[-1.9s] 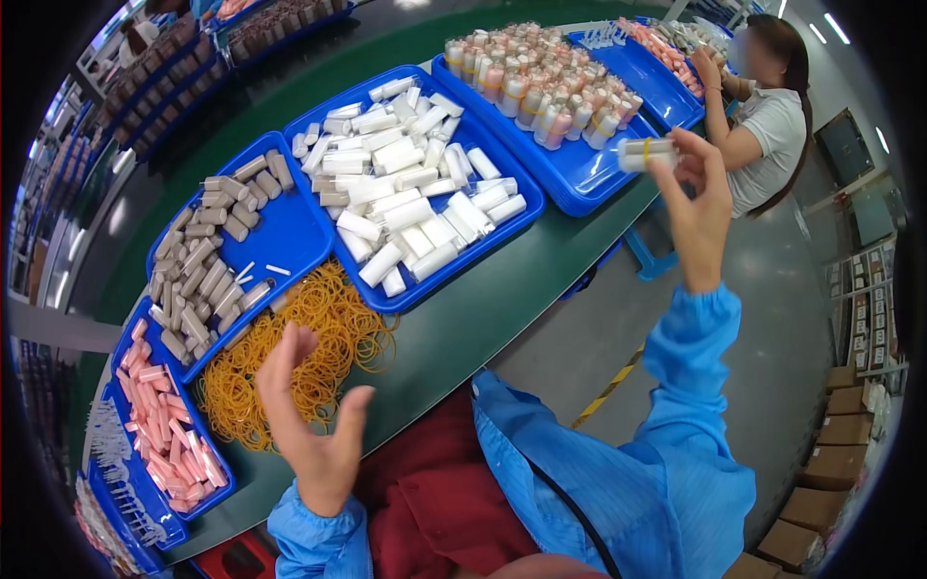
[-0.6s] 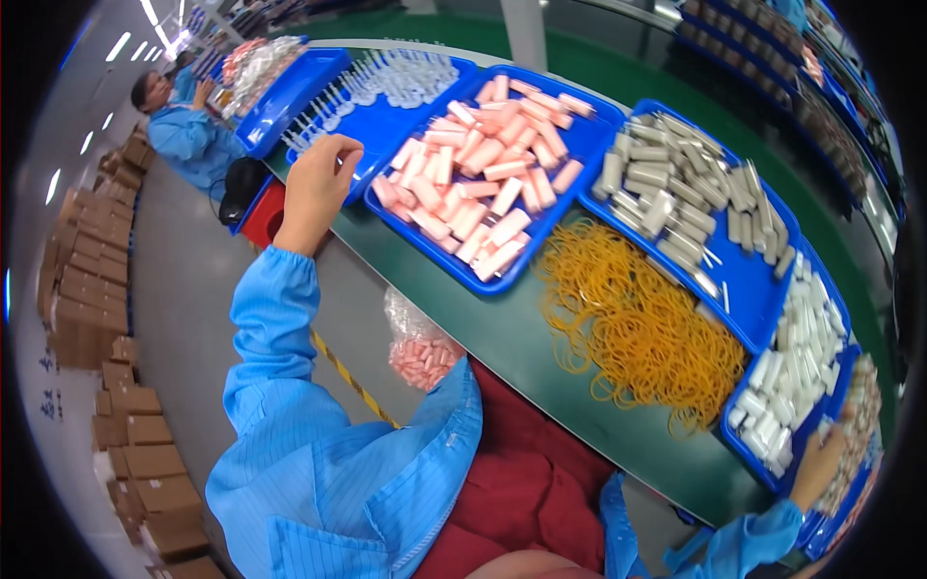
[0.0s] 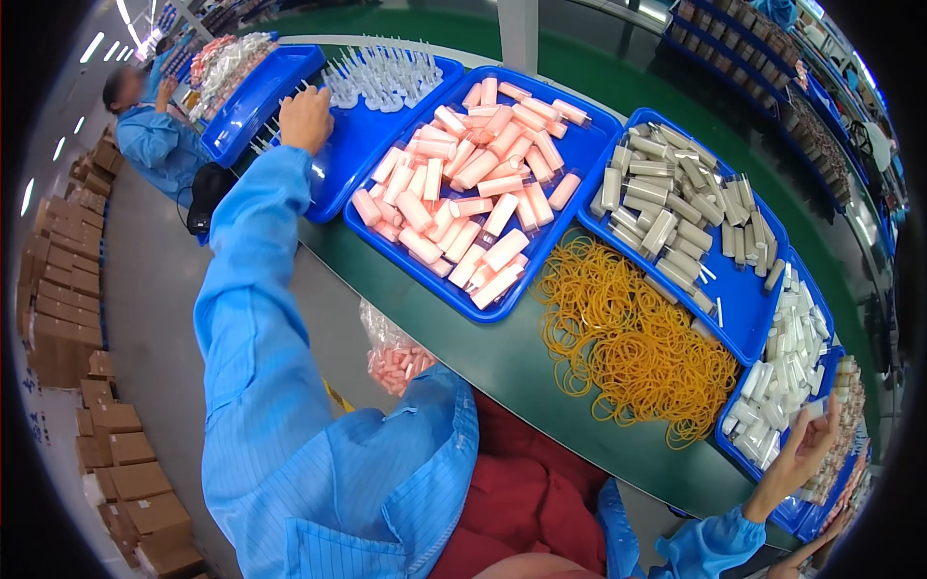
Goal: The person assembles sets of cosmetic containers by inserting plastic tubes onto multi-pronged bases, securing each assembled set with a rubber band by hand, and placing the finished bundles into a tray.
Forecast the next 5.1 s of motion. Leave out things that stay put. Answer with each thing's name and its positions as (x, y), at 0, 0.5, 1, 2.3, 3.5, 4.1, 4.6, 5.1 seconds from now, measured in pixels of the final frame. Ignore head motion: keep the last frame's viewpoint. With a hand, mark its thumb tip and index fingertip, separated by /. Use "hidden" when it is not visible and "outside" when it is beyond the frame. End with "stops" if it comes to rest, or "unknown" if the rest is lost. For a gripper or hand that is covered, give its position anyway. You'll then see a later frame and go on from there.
three-pronged plastic base: hidden (620, 373) (661, 422) (624, 354) (647, 414) (582, 320) (620, 395) (651, 451)
white plastic tube: (814, 413) (706, 337) (725, 363) (650, 325) (672, 382) (567, 281) (634, 338) (673, 398)
gray plastic tube: hidden (670, 265) (670, 265) (695, 264) (679, 403) (594, 275) (654, 360) hidden
pink plastic tube: hidden hidden hidden hidden hidden (563, 127) (725, 329) (670, 438)
left hand: (319, 110)/(320, 103) (602, 368)/(625, 356) (648, 429)/(670, 411) (615, 366)/(627, 344) (629, 414)/(649, 399) (581, 330)/(584, 303) (600, 393)/(630, 383) (634, 449)/(667, 441)
right hand: (806, 412)/(829, 392) (723, 337)/(723, 300) (747, 366)/(739, 332) (705, 286)/(711, 272) (714, 373)/(689, 369) (558, 146)/(576, 135) (749, 308)/(720, 316) (674, 410)/(676, 425)

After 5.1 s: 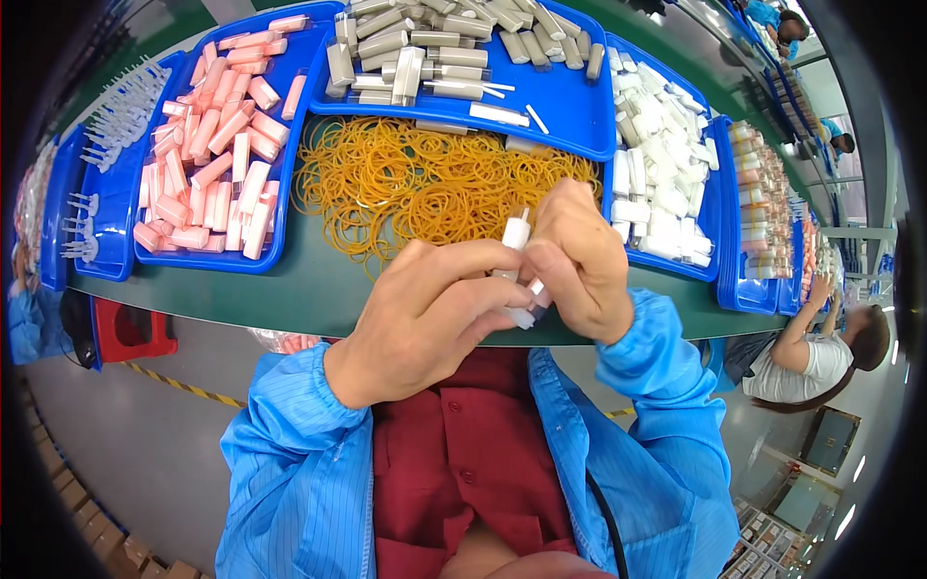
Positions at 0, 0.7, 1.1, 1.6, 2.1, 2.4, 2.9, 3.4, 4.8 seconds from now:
three-pronged plastic base: (521, 314) (537, 335) hidden hidden hidden hidden hidden hidden hidden
white plastic tube: (513, 240) (532, 281) (377, 278) (330, 236) (472, 228) (361, 169) (436, 218) (543, 251) hidden
gray plastic tube: hidden hidden (367, 243) (309, 204) (475, 186) (347, 135) (439, 175) (542, 217) hidden
pink plastic tube: (539, 288) (558, 283) (399, 245) (341, 197) (508, 203) (380, 127) (472, 194) (573, 221) hidden
yellow rubber band: hidden hidden hidden (470, 144) (505, 141) (595, 120) (430, 239) (531, 253) (775, 270)
rubber-banded tube bundle: hidden hidden hidden hidden hidden hidden (449, 201) (551, 231) (774, 273)
left hand: (504, 319)/(530, 295) (572, 306)/(576, 280) (443, 269)/(419, 272) (398, 203)/(372, 208) (518, 228)/(493, 198) (447, 155)/(430, 147) (507, 232)/(500, 166) (577, 229)/(497, 68) (494, 170)/(476, 110)
right hand: (521, 253)/(540, 269) (526, 314)/(525, 233) (458, 182)/(467, 162) (478, 149)/(492, 143) (568, 176)/(534, 126) (732, 156)/(670, 94) (533, 264)/(572, 200) (577, 315)/(553, 137) (770, 280)/(793, 275)

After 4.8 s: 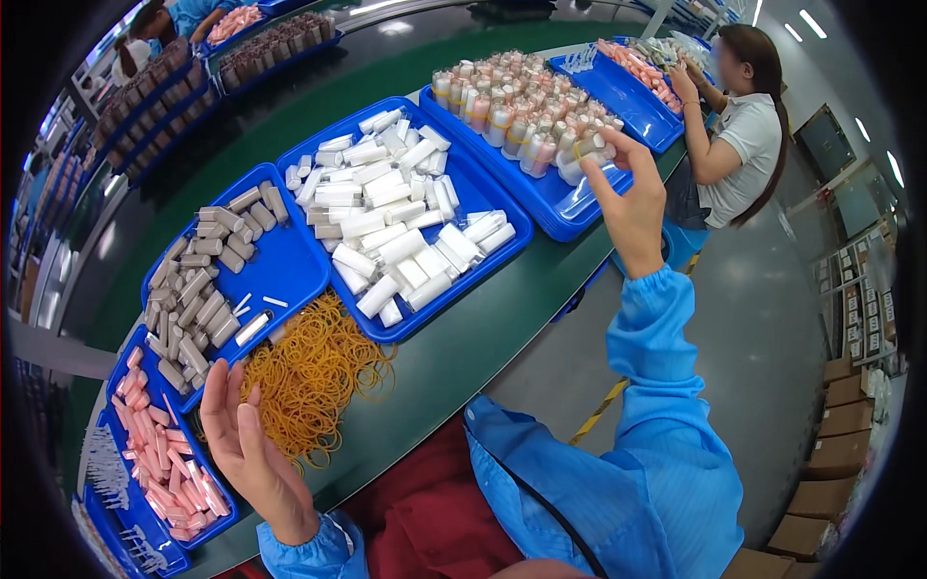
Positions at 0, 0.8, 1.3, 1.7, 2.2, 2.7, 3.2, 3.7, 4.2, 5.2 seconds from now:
three-pronged plastic base: hidden hidden hidden hidden hidden (277, 440) (298, 429) (254, 425) (280, 444) (234, 457)
white plastic tube: hidden hidden hidden (435, 149) (412, 198) (287, 326) (294, 384) (241, 396) (263, 408) (214, 452)
gray plastic tube: (252, 329) (252, 329) (252, 329) (252, 329) (252, 329) (252, 329) (252, 329) (261, 322) (280, 336) (209, 438)
left hand: (237, 406)/(216, 367) (213, 457)/(192, 427) (205, 517)/(183, 509) (150, 523)/(148, 520) (138, 524)/(134, 522) (286, 451)/(260, 438) (309, 439)/(279, 426) (261, 433)/(238, 417) (290, 455)/(270, 433) (248, 461)/(219, 455)
right hand: (587, 167)/(603, 133) (573, 186)/(594, 161) (431, 239)/(410, 225) (440, 163)/(416, 126) (405, 193)/(407, 162) (279, 308)/(273, 299) (293, 372)/(280, 340) (272, 321)/(272, 311) (258, 290)/(285, 326) (176, 367)/(161, 382)

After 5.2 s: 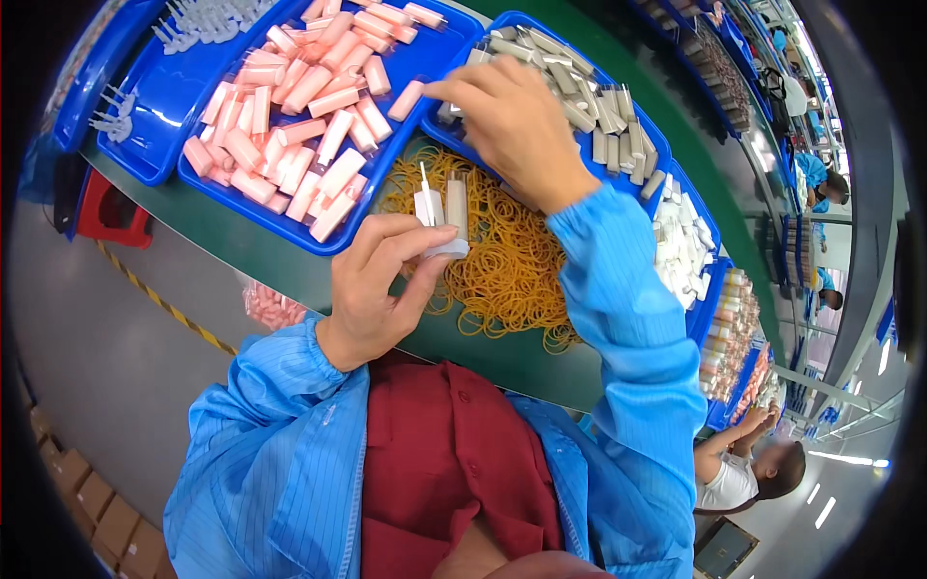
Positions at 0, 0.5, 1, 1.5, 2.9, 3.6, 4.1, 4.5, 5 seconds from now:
three-pronged plastic base: (446, 248) (414, 243) (502, 326) (526, 345) hidden hidden hidden hidden hidden
white plastic tube: (427, 210) (393, 198) (512, 269) (538, 292) (423, 276) (411, 257) (405, 233) (491, 256) (522, 277)
gray plastic tube: (456, 207) (427, 201) (532, 300) (550, 319) (423, 247) (407, 228) (397, 201) (489, 230) (531, 250)
pink plastic tube: (406, 100) (414, 93) (576, 244) (591, 280) (445, 265) (431, 237) (421, 212) (514, 242) (548, 270)
yellow rubber band: hidden hidden hidden hidden hidden hidden (548, 222) (553, 250) (577, 245)
left hand: (440, 259)/(446, 232) (410, 255)/(417, 231) (483, 329)/(518, 320) (506, 346)/(540, 343) (484, 303)/(464, 294) (464, 263)/(447, 239) (456, 235)/(437, 225) (539, 267)/(523, 237) (551, 304)/(545, 283)
right hand: (487, 109)/(460, 90) (419, 109)/(427, 89) (582, 200)/(563, 224) (604, 239)/(583, 260) (519, 261)/(531, 234) (544, 235)/(549, 231) (560, 231)/(562, 233) (582, 266)/(577, 265) (616, 297)/(592, 264)

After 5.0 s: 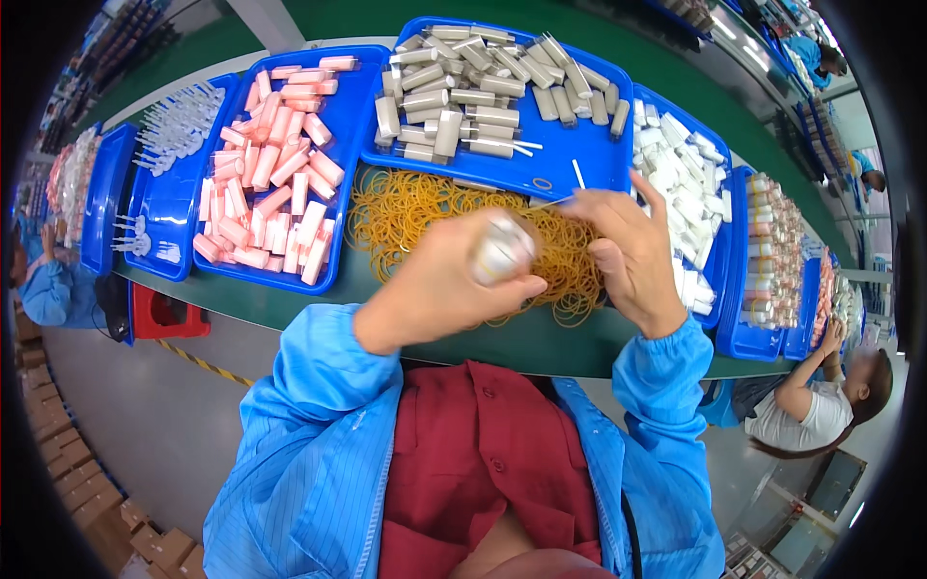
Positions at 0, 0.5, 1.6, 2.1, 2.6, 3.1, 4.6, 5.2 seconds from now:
white plastic tube: (495, 261) (509, 288) (483, 272) hidden hidden hidden hidden hidden
gray plastic tube: (500, 232) (502, 260) (505, 252) hidden hidden hidden hidden hidden
pink plastic tube: (521, 246) (535, 269) (512, 274) hidden hidden hidden hidden hidden
yellow rubber band: (539, 211) (481, 283) hidden (527, 272) (665, 295) (779, 338) hidden (796, 355)
rubber-banded tube bundle: hidden (512, 275) (481, 277) (498, 264) (600, 277) (776, 337) stops
white plastic tube: hidden hidden hidden hidden hidden hidden (695, 266) (701, 286)
left hand: (532, 279)/(522, 260) (553, 316)/(565, 238) (522, 292)/(534, 274) (541, 281)/(523, 147) (527, 197)/(560, 191) (435, 159)/(445, 138) (181, 143)/(179, 126) (182, 133)/(180, 121)
right hand: (589, 251)/(570, 225) (550, 273)/(580, 163) (522, 378)/(495, 354) (518, 299)/(544, 242) (627, 310)/(660, 274) (776, 338)/(791, 336) (714, 256)/(707, 260) (731, 262)/(706, 269)

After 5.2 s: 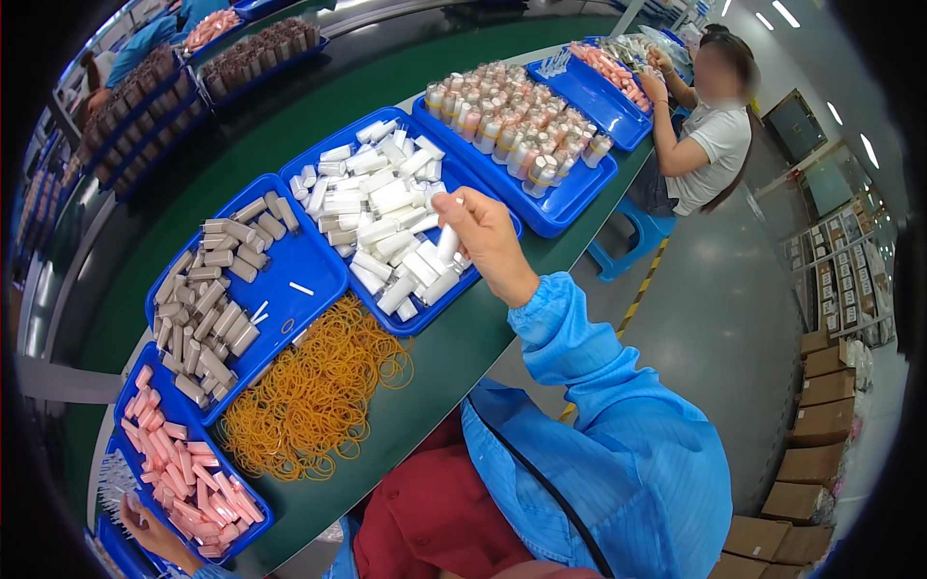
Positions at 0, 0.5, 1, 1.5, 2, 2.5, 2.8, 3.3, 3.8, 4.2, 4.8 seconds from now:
three-pronged plastic base: hidden (246, 435) (335, 406) (335, 397) (275, 408) (280, 414) (305, 410) (340, 406) (313, 407) (258, 468) (246, 469)
white plastic tube: (448, 239) (335, 309) (342, 286) (337, 315) (263, 378) (269, 386) (287, 378) (324, 373) (283, 369) (228, 457) (221, 466)
gray plastic tube: hidden hidden hidden hidden hidden (251, 307) (269, 286) (312, 301) (312, 366) (228, 444) (223, 451)
left hand: (130, 501)/(122, 495) (250, 444)/(230, 437) (343, 417)/(317, 399) (342, 407)/(322, 388) (286, 414)/(264, 409) (291, 419)/(269, 409) (311, 420)/(293, 399) (343, 416)/(332, 393) (327, 411)/(287, 399) (271, 467)/(244, 475) (258, 475)/(235, 474)
right hand: (441, 195)/(439, 222) (319, 258)/(328, 287) (323, 233)/(333, 277) (307, 279)/(327, 313) (233, 311)/(226, 304) (278, 302)/(260, 291) (257, 283)/(253, 265) (301, 286)/(291, 277) (311, 367)/(292, 325) (185, 405)/(176, 402) (201, 430)/(179, 420)

